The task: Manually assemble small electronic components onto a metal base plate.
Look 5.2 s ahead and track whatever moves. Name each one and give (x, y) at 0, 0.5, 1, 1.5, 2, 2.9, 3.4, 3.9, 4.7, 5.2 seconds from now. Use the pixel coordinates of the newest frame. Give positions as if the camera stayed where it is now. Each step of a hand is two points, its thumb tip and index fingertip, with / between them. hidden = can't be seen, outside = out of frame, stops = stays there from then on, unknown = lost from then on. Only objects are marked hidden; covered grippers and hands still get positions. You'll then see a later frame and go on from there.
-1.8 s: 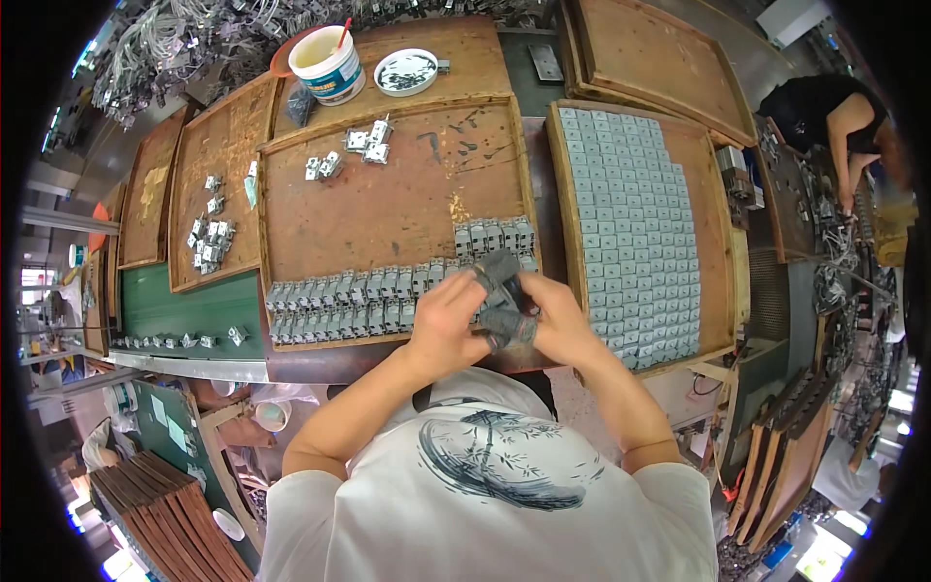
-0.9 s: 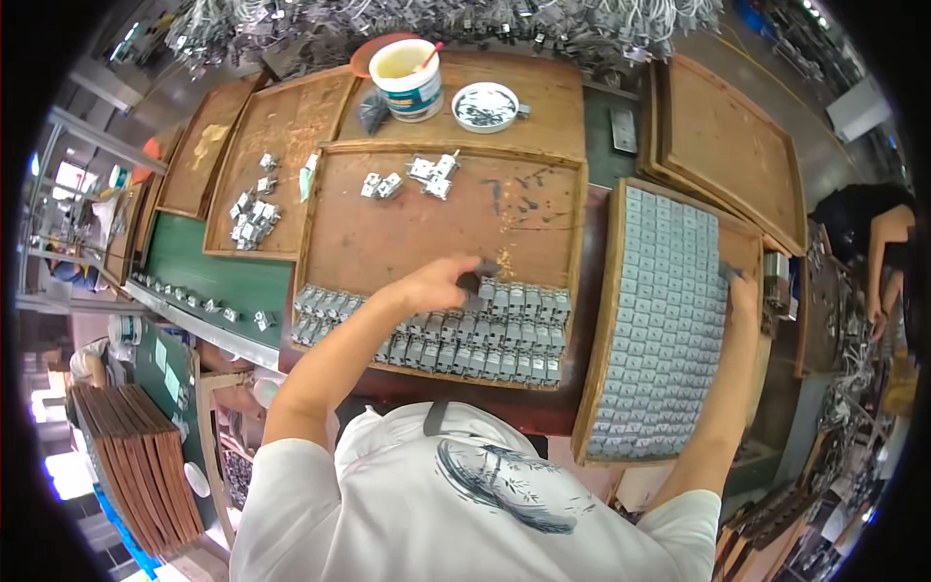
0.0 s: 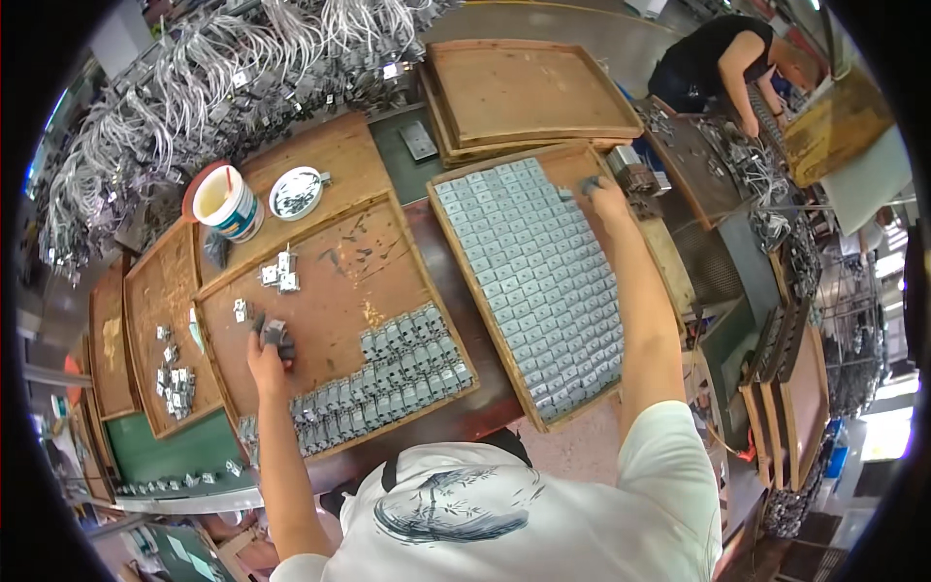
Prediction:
silver switch mechanism: (274, 333) (275, 335) (278, 336) (330, 347) (370, 388) (395, 374) (347, 352) (352, 353) stops
gray metal cover plate: (564, 194) (565, 187) (579, 177) (511, 254) (425, 368) (402, 372) (347, 352) (353, 352) stops
silver switch mechanism: hidden hidden hidden hidden (233, 466) (233, 466) (233, 466) (233, 466) (220, 459) (340, 383)
gray metal cover plate: hidden hidden hidden hidden hidden hidden hidden (588, 198) (554, 225) (417, 349)
left hand: (271, 334)/(267, 314) (272, 343)/(270, 325) (276, 343)/(273, 325) (335, 360)/(334, 336) (387, 395)/(376, 365) (411, 391)/(388, 349) (353, 367)/(344, 332) (357, 362)/(359, 336) (236, 461)/(226, 455) (346, 397)/(332, 365)
right hand: (588, 186)/(584, 183) (571, 191)/(563, 184) (580, 180)/(573, 174) (536, 246)/(513, 236) (434, 375)/(429, 349) (417, 384)/(421, 361) (532, 249)/(533, 240) (574, 186)/(572, 175) (539, 229)/(536, 215) (403, 376)/(398, 346)

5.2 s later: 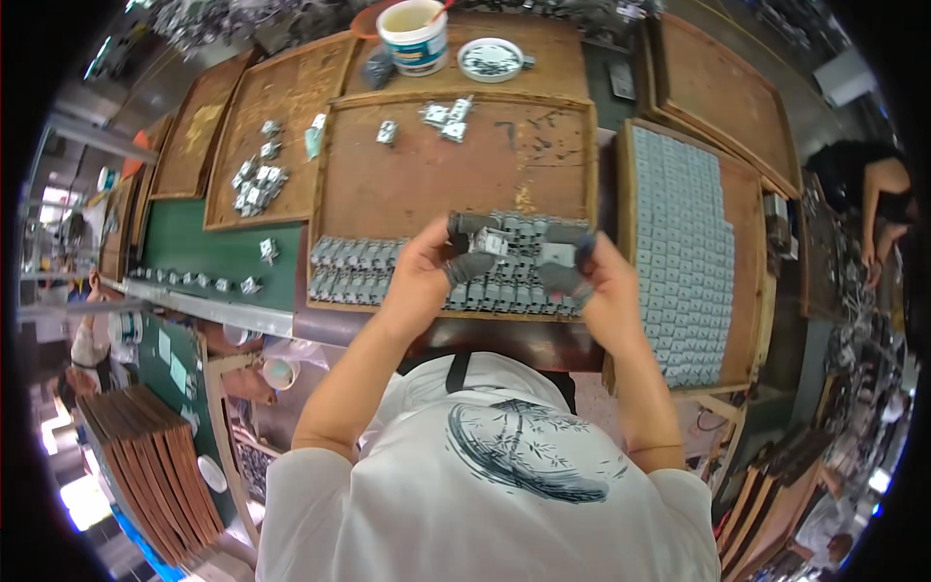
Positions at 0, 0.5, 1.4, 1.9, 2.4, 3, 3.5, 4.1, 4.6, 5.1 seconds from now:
silver switch mechanism: (490, 243) (548, 263) (441, 226) (473, 218) (469, 219) (484, 231) stops
gray metal cover plate: (557, 255) (542, 267) (440, 235) (473, 224) (452, 226) (500, 236) (500, 236) hidden hidden hidden
silver switch mechanism: (268, 249) (268, 249) (268, 249) (268, 249) (268, 249) (268, 249) (276, 245) (476, 238) (542, 256) (566, 260)
gray metal cover plate: hidden hidden hidden hidden hidden (751, 237) (714, 222) (551, 253) (557, 276) (576, 276)
left hand: (484, 260)/(484, 223) (541, 291)/(550, 249) (449, 259)/(453, 215) (456, 232)/(474, 213) (453, 241)/(473, 220) (365, 214)/(362, 193) (285, 253)/(279, 244) (479, 258)/(481, 215) (526, 275)/(536, 239) (540, 279)/(558, 243)
right hand: (553, 269)/(562, 238) (570, 285)/(579, 270) (514, 241)/(530, 223) (510, 229)/(506, 215) (713, 228)/(713, 217) (752, 236)/(755, 225) (712, 217)/(715, 202) (553, 262)/(564, 245) (569, 295)/(584, 278) (581, 293)/(599, 278)

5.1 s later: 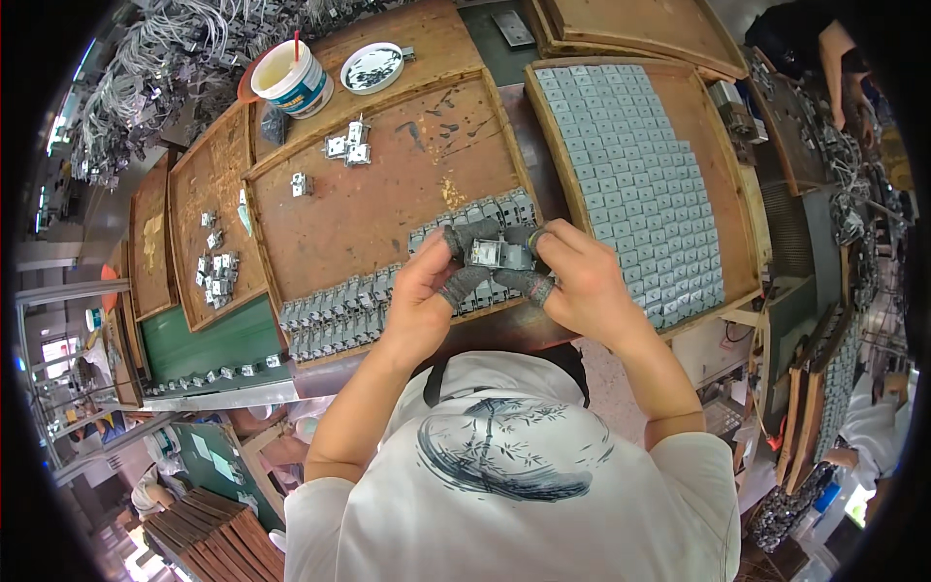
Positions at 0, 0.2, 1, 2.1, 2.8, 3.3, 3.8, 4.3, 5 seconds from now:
silver switch mechanism: (486, 253) (490, 249) (445, 250) (402, 245) stops
gray metal cover plate: (516, 258) (503, 250) (444, 251) (401, 246) (401, 246) (401, 246) (401, 246) hidden hidden
silver switch mechanism: (272, 361) (272, 361) (272, 361) (270, 361) (406, 278) (449, 260) (468, 268) (420, 261) (386, 241)
gray metal cover plate: hidden hidden hidden (687, 152) (428, 285) (455, 264) (463, 268) (423, 258) (384, 242)
left hand: (478, 276)/(483, 233) (486, 278)/(489, 232) (441, 272)/(442, 234) (280, 353)/(273, 350) (399, 308)/(384, 266) (450, 283)/(442, 246) (470, 292)/(451, 242) (420, 273)/(415, 235) (387, 254)/(394, 230)
right hand: (528, 273)/(539, 252) (528, 267)/(527, 249) (572, 208)/(576, 198) (687, 148)/(683, 130) (456, 292)/(454, 264) (499, 275)/(489, 258) (479, 284)/(494, 253) (583, 200)/(591, 188) (703, 139)/(704, 136)

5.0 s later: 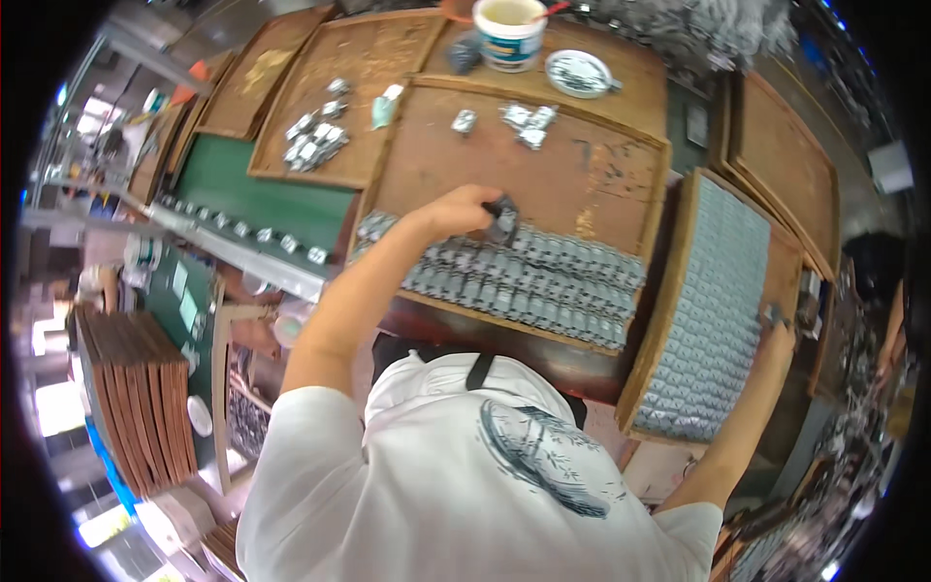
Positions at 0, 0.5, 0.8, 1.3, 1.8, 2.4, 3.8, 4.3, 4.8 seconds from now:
silver switch mechanism: (317, 255) (317, 255) (317, 253) (489, 254) (561, 287) (574, 311) (493, 227) stops
gray metal cover plate: (771, 314) (771, 303) (723, 293) (567, 285) (562, 290) (564, 310) (493, 227) stops
silver switch mechanism: (464, 121) (464, 121) (464, 121) (464, 121) (464, 121) (464, 121) (462, 114) (541, 237) (561, 295)
gray metal cover plate: hidden hidden hidden hidden hidden hidden (758, 318) (596, 284) (572, 300)
left hand: (493, 232)/(509, 216) (405, 208)/(406, 184) (321, 257)/(316, 246) (483, 272)/(488, 232) (545, 319)/(559, 279) (558, 335)/(585, 285) (464, 127)/(460, 108) (529, 250)/(537, 215) (557, 313)/(573, 281)
right hand: (773, 305)/(774, 303) (775, 302)/(777, 287) (729, 295)/(732, 277) (564, 304)/(576, 276) (583, 311)/(593, 299) (562, 330)/(583, 312) (763, 312)/(766, 302) (593, 295)/(605, 272) (585, 320)/(593, 305)

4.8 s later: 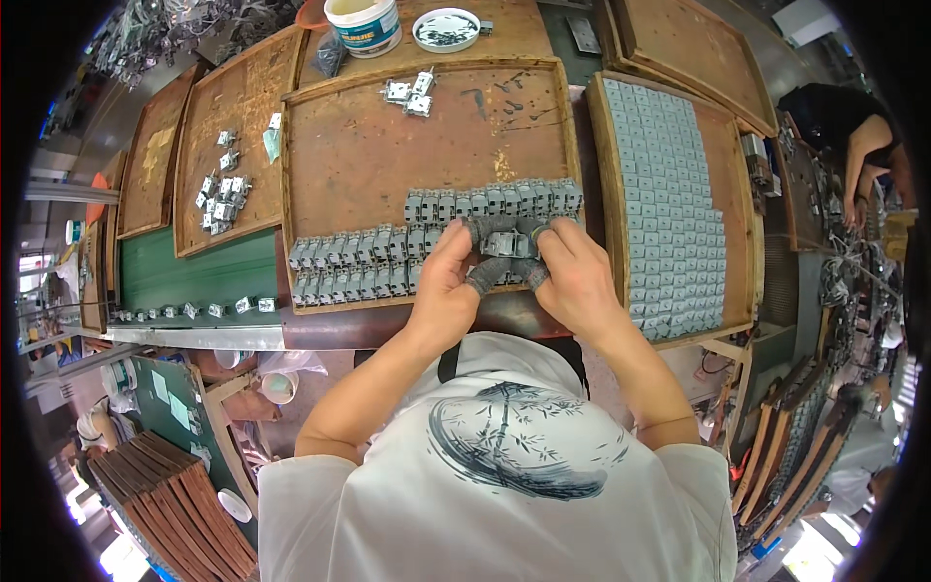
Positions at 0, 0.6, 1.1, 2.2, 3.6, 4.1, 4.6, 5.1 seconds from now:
silver switch mechanism: (499, 244) (525, 258) (353, 195) (397, 211) (397, 211) hidden hidden hidden
gray metal cover plate: (511, 244) (527, 257) (355, 195) (397, 211) (397, 211) hidden hidden hidden
silver switch mechanism: hidden hidden hidden (241, 295) (511, 251) (353, 194) (375, 209) (381, 210)
gray metal cover plate: hidden hidden hidden (655, 195) (514, 251) (353, 194) (375, 209) (381, 210)
gray metal cover plate: hidden hidden hidden hidden hidden hidden (726, 227) (702, 204)
left hand: (506, 264)/(509, 226) (517, 287)/(527, 229) (351, 213)/(360, 183) (248, 288)/(243, 284) (507, 281)/(501, 224) (346, 216)/(353, 178) (365, 223)/(386, 193) (263, 297)/(244, 298)
right hand: (539, 260)/(539, 242) (512, 289)/(526, 266) (711, 209)/(718, 207) (655, 190)/(655, 174) (494, 281)/(518, 251) (694, 215)/(700, 204) (724, 222)/(725, 216) (705, 204)/(704, 188)

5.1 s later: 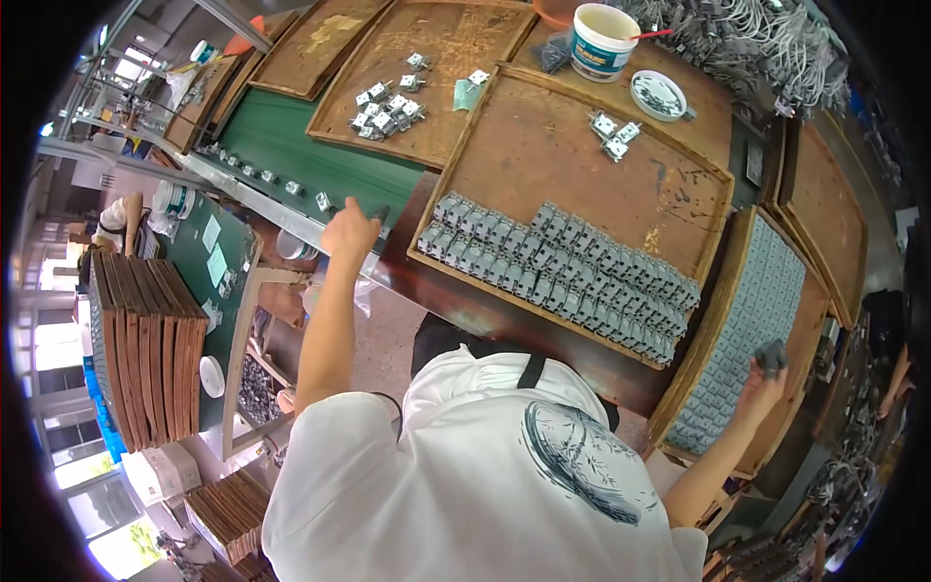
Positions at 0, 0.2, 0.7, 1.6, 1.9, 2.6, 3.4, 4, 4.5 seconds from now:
silver switch mechanism: (375, 219) (373, 215) (601, 277) (632, 296) (633, 317) (490, 177) (535, 211) (535, 211) hidden
gray metal cover plate: (768, 358) (745, 339) (619, 301) (625, 297) (624, 316) (485, 176) (535, 211) (535, 211) hidden
silver switch mechanism: hidden hidden (334, 206) (334, 206) (334, 206) hidden hidden (362, 203) (520, 208)
gray metal cover plate: hidden hidden hidden hidden hidden hidden (786, 381) (736, 325) (671, 310)
left hand: (373, 218)/(354, 208) (380, 220)/(364, 201) (589, 292)/(602, 253) (613, 323)/(643, 279) (627, 342)/(660, 298) (490, 186)/(511, 170) (364, 199)/(347, 188) (367, 205)/(355, 200) (518, 215)/(519, 190)
right hand: (773, 359)/(779, 346) (744, 334)/(752, 320) (629, 320)/(647, 305) (647, 329)/(660, 319) (631, 336)/(643, 325) (767, 397)/(774, 395) (790, 383)/(793, 371) (736, 323)/(740, 309) (668, 314)/(678, 290)

